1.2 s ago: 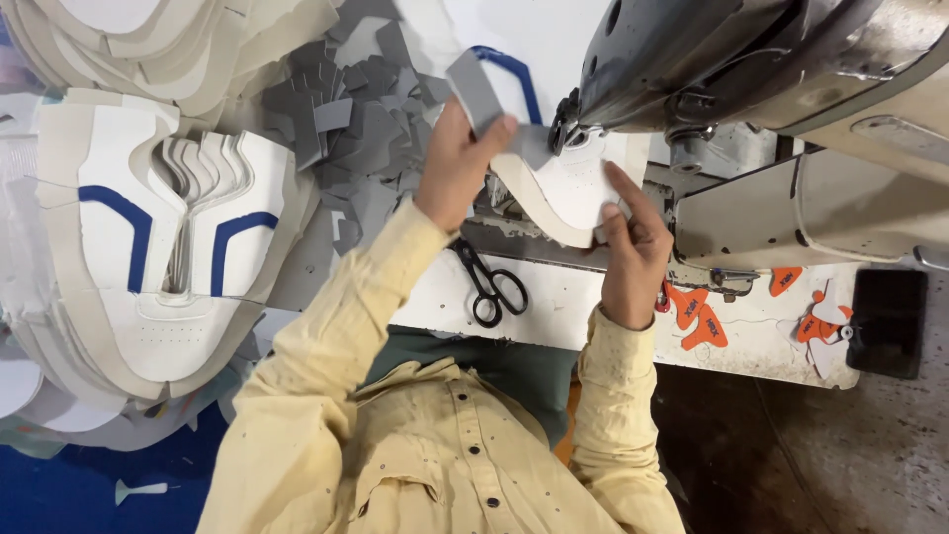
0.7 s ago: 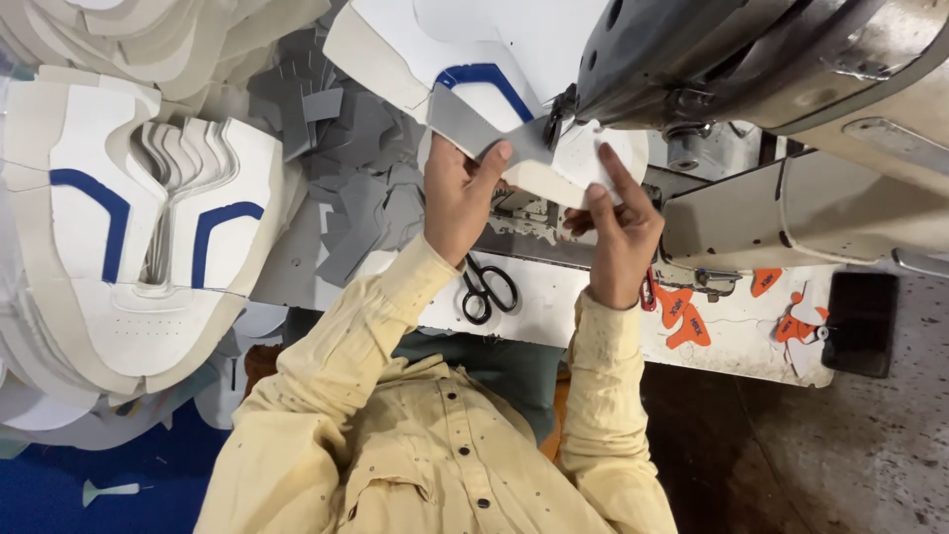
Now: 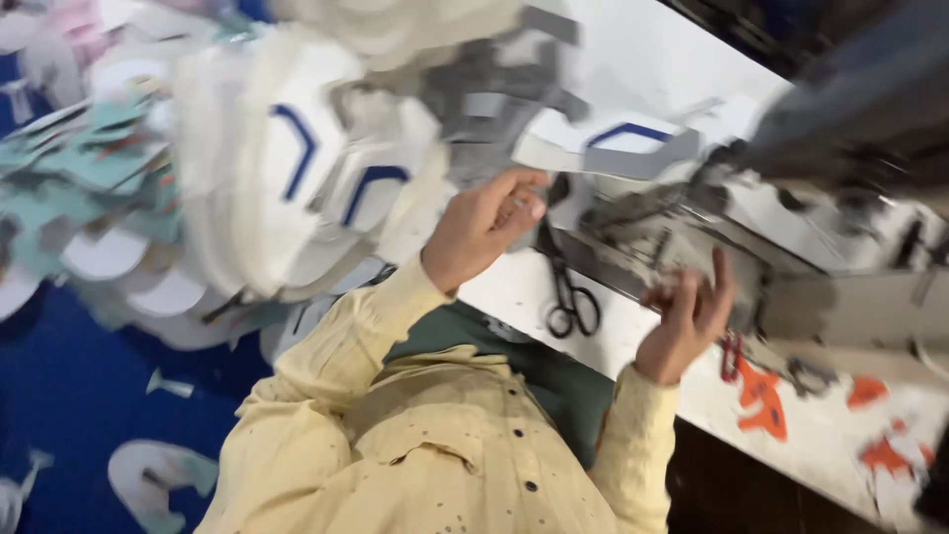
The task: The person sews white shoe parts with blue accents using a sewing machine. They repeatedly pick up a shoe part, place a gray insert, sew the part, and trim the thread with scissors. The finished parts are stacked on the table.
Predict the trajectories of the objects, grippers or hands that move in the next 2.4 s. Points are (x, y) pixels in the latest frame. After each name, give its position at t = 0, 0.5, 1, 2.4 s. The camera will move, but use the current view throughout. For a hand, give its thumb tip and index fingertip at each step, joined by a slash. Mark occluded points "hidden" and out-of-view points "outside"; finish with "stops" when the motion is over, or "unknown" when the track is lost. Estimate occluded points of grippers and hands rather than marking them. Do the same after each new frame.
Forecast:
stack of white shoe uppers with blue accents: (319, 171) (328, 157) (337, 169) (357, 168)
left hand: (539, 205)/(537, 175) (325, 185)/(240, 142) (336, 191)/(252, 156) (351, 200)/(277, 160)
right hand: (694, 275)/(725, 248) (562, 321)/(553, 312) (422, 247)/(408, 225) (411, 223)/(401, 210)

